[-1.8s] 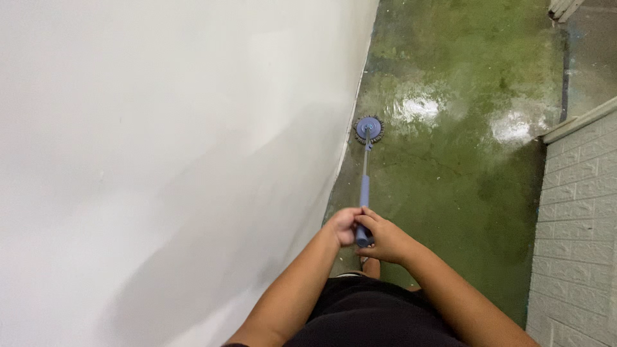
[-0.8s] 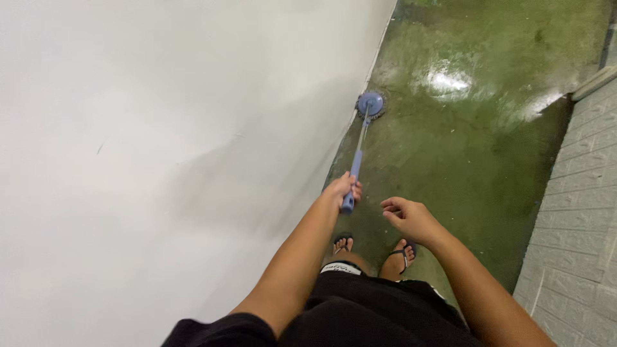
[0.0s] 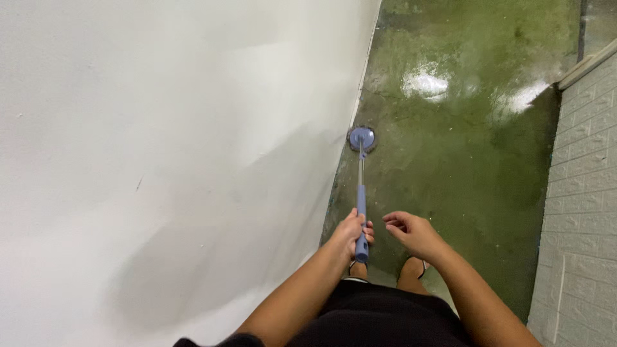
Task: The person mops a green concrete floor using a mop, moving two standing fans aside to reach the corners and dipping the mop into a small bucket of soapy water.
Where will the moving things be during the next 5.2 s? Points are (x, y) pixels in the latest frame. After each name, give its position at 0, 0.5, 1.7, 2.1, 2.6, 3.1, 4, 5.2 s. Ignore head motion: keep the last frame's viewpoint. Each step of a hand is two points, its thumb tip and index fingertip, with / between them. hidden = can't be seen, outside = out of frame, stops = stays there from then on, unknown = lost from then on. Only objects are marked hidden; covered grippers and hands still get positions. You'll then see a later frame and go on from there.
blue round-headed mop: (362, 181) (360, 170) (368, 181) (391, 160) (407, 165) (421, 188) (450, 198) (494, 204)
left hand: (360, 214)/(356, 208) (353, 197)/(364, 205) (343, 210)/(349, 205) (352, 211)/(356, 206) (359, 210)/(363, 206) (392, 219)/(389, 205) (450, 231)/(449, 224) (491, 244)/(480, 236)
right hand: (388, 229)/(385, 222) (376, 227)/(373, 219) (354, 222)/(361, 229) (392, 193)/(394, 199) (402, 188)/(406, 197) (413, 222)/(416, 228) (430, 244)/(437, 252) (466, 249)/(473, 260)

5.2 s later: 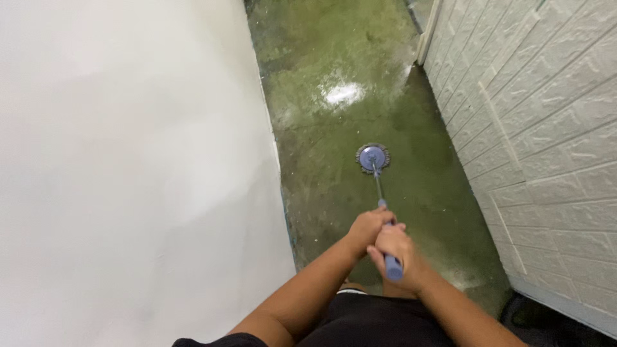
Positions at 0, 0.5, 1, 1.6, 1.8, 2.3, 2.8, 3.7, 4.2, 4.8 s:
blue round-headed mop: (381, 196) (399, 187) (407, 161) (433, 164) (442, 179) (402, 191) (301, 268) (288, 272) (291, 305) (305, 323)
left hand: (401, 228)/(392, 224) (418, 222)/(406, 218) (421, 196)/(411, 189) (444, 202)/(432, 200) (452, 210)/(444, 207) (415, 225)/(407, 221) (325, 284)/(323, 282) (306, 311)/(310, 321) outside outside
right hand: (370, 250)/(379, 256) (389, 246)/(402, 249) (401, 222)/(412, 221) (421, 217)/(434, 223) (430, 224)/(441, 232) (387, 256)/(398, 257) outside outside outside/(340, 346) outside

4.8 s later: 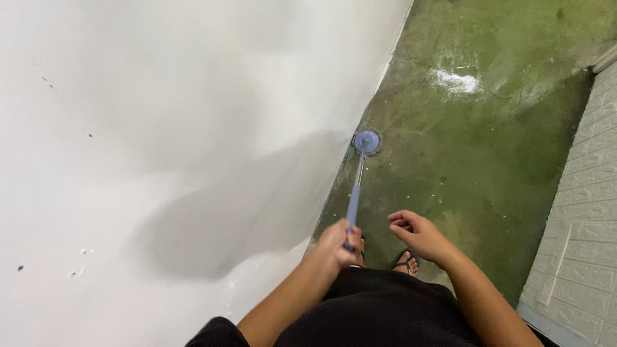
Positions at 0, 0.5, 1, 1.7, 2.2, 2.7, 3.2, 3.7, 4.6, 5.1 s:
blue round-headed mop: (358, 182) (363, 197) (351, 190) (326, 224) (329, 208) (337, 193) (359, 194) (375, 191) (412, 208) (433, 198)
left hand: (346, 223)/(351, 227) (348, 248)/(347, 240) (336, 230)/(340, 230) (315, 261)/(318, 265) (315, 242)/(317, 248) (321, 223)/(325, 232) (341, 227)/(345, 235) (358, 223)/(362, 226) (398, 238)/(403, 243) (416, 233)/(422, 242)
right hand: (393, 228)/(390, 220) (408, 226)/(401, 220) (390, 258)/(386, 252) (340, 297)/(339, 288) (331, 298)/(333, 289) (330, 288)/(332, 276) (347, 248)/(340, 231) (357, 235)/(354, 227) (391, 246)/(397, 238) (408, 244)/(411, 236)

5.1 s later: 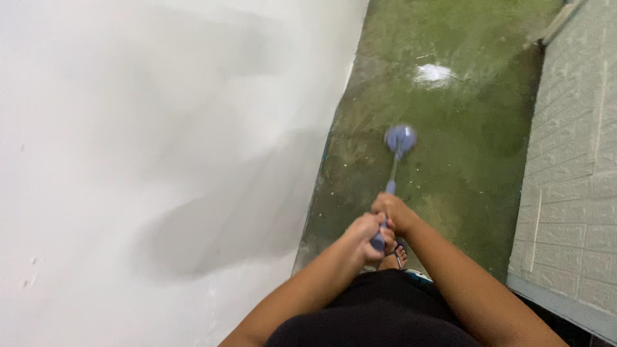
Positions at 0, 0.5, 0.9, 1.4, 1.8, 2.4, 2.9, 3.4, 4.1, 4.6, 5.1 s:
blue round-headed mop: (392, 178) (409, 170) (416, 161) (402, 172) (324, 205) (325, 215) (363, 225) (405, 210) (461, 212) (475, 213) (467, 209)
left hand: (382, 214)/(387, 221) (397, 212)/(402, 219) (402, 204)/(401, 207) (378, 209)/(378, 213) (317, 235)/(318, 238) (309, 249)/(310, 255) (340, 254)/(339, 261) (395, 240)/(394, 249) (427, 228)/(427, 228) (448, 229)/(442, 225) (466, 248)/(465, 253)
right hand: (376, 226)/(379, 218) (386, 217)/(391, 215) (391, 204)/(394, 205) (374, 220)/(375, 212) (310, 240)/(314, 235) (304, 256)/(305, 247) (331, 264)/(334, 254) (387, 252)/(395, 244) (465, 267)/(457, 281) (460, 273)/(463, 275) (449, 295)/(463, 285)

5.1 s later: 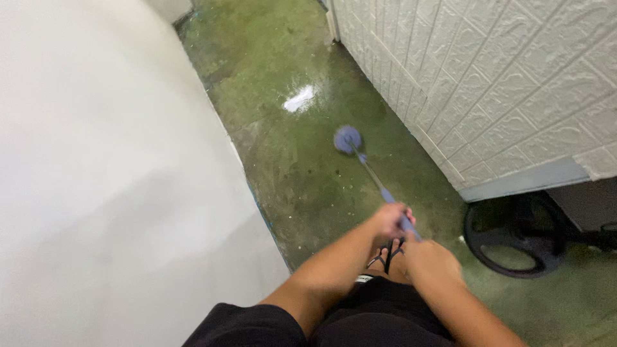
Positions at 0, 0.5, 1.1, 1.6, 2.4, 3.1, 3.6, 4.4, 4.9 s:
blue round-headed mop: (376, 180) (385, 160) (402, 159) (433, 150) (460, 142) (466, 187) (452, 222) (488, 243) (538, 266)
left hand: (406, 203)/(408, 208) (403, 176)/(403, 180) (418, 179)/(419, 187) (454, 167)/(458, 173) (420, 194)/(422, 190) (406, 232)/(406, 227) (423, 260)/(424, 255) (467, 278)/(468, 270) (484, 296)/(483, 286)
right hand: (414, 255)/(416, 238) (403, 214)/(400, 208) (433, 231)/(430, 223) (484, 205)/(482, 204) (490, 188)/(488, 187) (504, 248)/(502, 247) (487, 293)/(485, 293) (525, 321)/(520, 319) outside

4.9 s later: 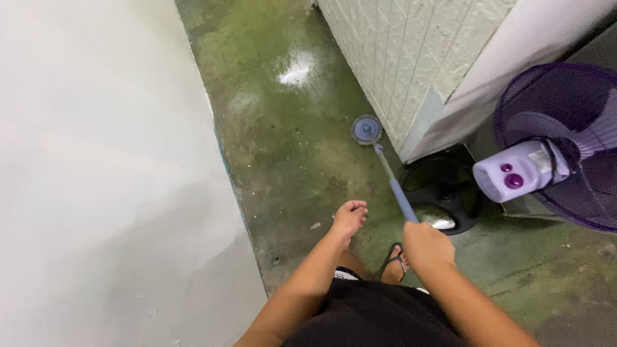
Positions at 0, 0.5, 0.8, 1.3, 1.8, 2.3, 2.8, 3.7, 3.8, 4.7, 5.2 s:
blue round-headed mop: (388, 170) (401, 177) (381, 149) (384, 170) (368, 191) (354, 188) (340, 186) (308, 178) (302, 177) (258, 218) (247, 228)
left hand: (363, 210)/(367, 205) (370, 211)/(373, 205) (384, 207)/(387, 203) (412, 208)/(410, 200) (404, 220)/(391, 215) (385, 221)/(373, 216) (374, 217)/(363, 217) (344, 197)/(335, 200) (340, 202)/(332, 204) (297, 239)/(289, 239) (288, 249)/(280, 250)
right hand: (413, 240)/(415, 236) (432, 239)/(432, 238) (403, 209)/(404, 209) (417, 221)/(419, 223) (404, 247)/(402, 234) (382, 243)/(382, 238) (372, 247)/(370, 240) (342, 226)/(342, 226) (335, 230)/(335, 229) (288, 271)/(296, 270) (278, 279)/(284, 278)

